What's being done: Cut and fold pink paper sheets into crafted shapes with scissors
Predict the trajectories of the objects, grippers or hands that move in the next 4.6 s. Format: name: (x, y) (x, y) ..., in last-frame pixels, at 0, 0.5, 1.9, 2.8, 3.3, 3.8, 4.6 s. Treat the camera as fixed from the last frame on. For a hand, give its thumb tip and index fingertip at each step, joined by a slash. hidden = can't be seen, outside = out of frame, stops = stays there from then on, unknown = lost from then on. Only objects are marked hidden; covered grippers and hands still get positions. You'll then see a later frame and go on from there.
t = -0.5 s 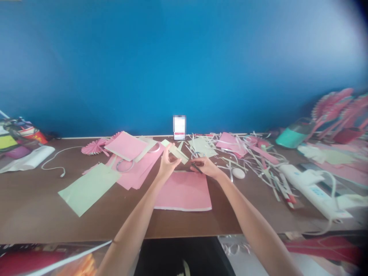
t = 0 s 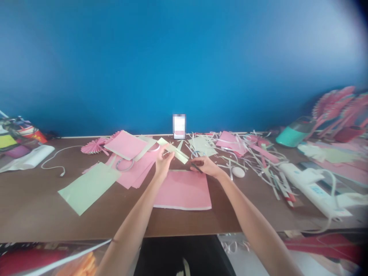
wide pale green paper strip: (174, 150) (178, 153) (180, 156) (185, 160) (185, 160) (187, 162) (147, 156)
left hand: (174, 152)/(169, 143) (179, 155)/(174, 143) (177, 153)/(170, 143) (181, 156)/(174, 144) (182, 156)/(175, 145) (184, 158)/(178, 147) (161, 151)/(155, 143)

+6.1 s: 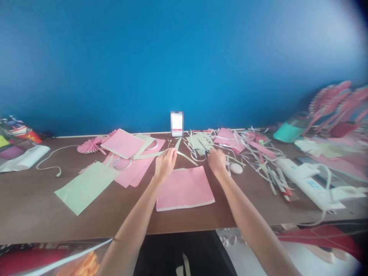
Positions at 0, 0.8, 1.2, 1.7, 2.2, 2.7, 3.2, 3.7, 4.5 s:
pink paper sheet with pale edging: (185, 188) (185, 188) (185, 185) (184, 185) (183, 186) (180, 186) (180, 185) (180, 184) (178, 183)
thin pale green paper strip: (186, 156) (191, 153) (189, 156) (185, 163) (185, 164) (185, 165) (186, 163) (185, 162) (183, 160)
left hand: (176, 153)/(177, 153) (187, 164)/(185, 163) (182, 166)/(179, 167) (182, 165)/(182, 166) (183, 166)/(182, 169) (181, 166)/(180, 169) (180, 166)/(180, 168) (179, 162)/(178, 167) (181, 163)/(181, 162)
right hand: (211, 155)/(209, 156) (192, 153)/(191, 158) (191, 157)/(191, 161) (190, 164)/(190, 167) (189, 166)/(189, 168) (192, 164)/(192, 166) (193, 162)/(192, 163) (194, 160)/(193, 163) (188, 160)/(187, 159)

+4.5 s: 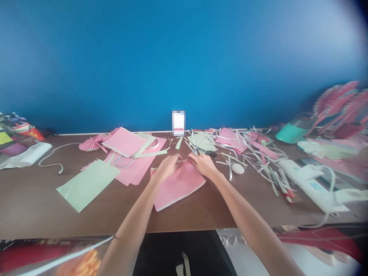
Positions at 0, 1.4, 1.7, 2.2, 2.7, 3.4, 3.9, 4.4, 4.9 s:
pink paper sheet with pale edging: (179, 182) (180, 183) (180, 183) (180, 183) (181, 183) (177, 185) (175, 188) (174, 190) (175, 197)
left hand: (182, 163)/(182, 161) (183, 160)/(184, 162) (184, 161)/(185, 162) (183, 160)/(184, 161) (185, 160)/(186, 161) (182, 162)/(182, 166) (182, 164)/(179, 167) (183, 164)/(184, 166) (188, 169)/(188, 173)
right hand: (190, 159)/(188, 158) (192, 158)/(190, 157) (193, 158)/(191, 158) (192, 158)/(190, 155) (193, 157)/(192, 160) (191, 159)/(189, 161) (191, 161)/(190, 163) (188, 162)/(188, 167) (192, 156)/(189, 157)

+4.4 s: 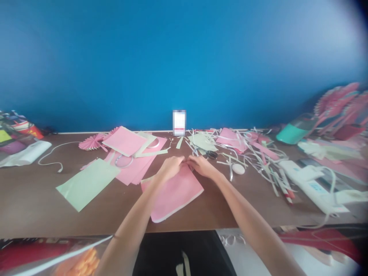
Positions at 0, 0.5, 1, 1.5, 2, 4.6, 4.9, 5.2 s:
pink paper sheet with pale edging: (174, 190) (175, 197) (175, 188) (184, 175) (189, 170) (166, 159) (167, 158) (175, 163)
left hand: (184, 163)/(184, 166) (188, 169)/(188, 173) (185, 160)/(184, 151) (183, 157)/(181, 151) (175, 157)/(178, 159) (176, 157)/(178, 159) (172, 150)/(175, 156) unknown
right hand: (189, 162)/(189, 167) (193, 156)/(190, 157) (188, 158)/(187, 161) (198, 151)/(195, 154) (205, 150)/(203, 150) (190, 160)/(191, 163) (188, 157)/(189, 164) (213, 148)/(210, 146)

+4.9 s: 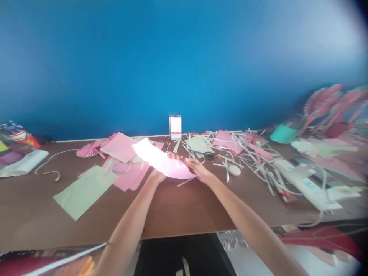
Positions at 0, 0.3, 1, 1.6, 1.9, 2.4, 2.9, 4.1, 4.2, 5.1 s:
black-handled scissors: (208, 156) (208, 156) (205, 155) (193, 155) (192, 157) (194, 154) (195, 155) (193, 161) (195, 162) (196, 166)
pink paper sheet with pale edging: (164, 162) (171, 167) (187, 178) (189, 183) (186, 182) (182, 179) (178, 179) (175, 180) stops
right hand: (184, 161)/(185, 167) (209, 151)/(206, 149) (210, 156)/(205, 150) (191, 159)/(193, 150) (190, 162)/(188, 154) (194, 161)/(193, 153) (194, 162)/(194, 153) (194, 167)/(192, 161) (194, 169)/(192, 163) (198, 172)/(195, 170)

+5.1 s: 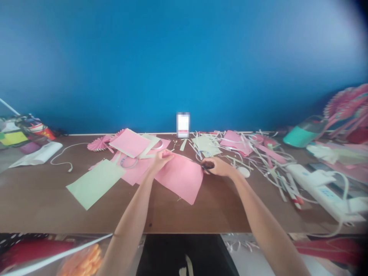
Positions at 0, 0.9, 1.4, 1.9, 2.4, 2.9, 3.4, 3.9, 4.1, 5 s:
pink paper sheet with pale edging: (181, 176) (181, 178) (182, 181) (182, 181) (181, 182) (182, 182) (182, 182) (184, 184) stops

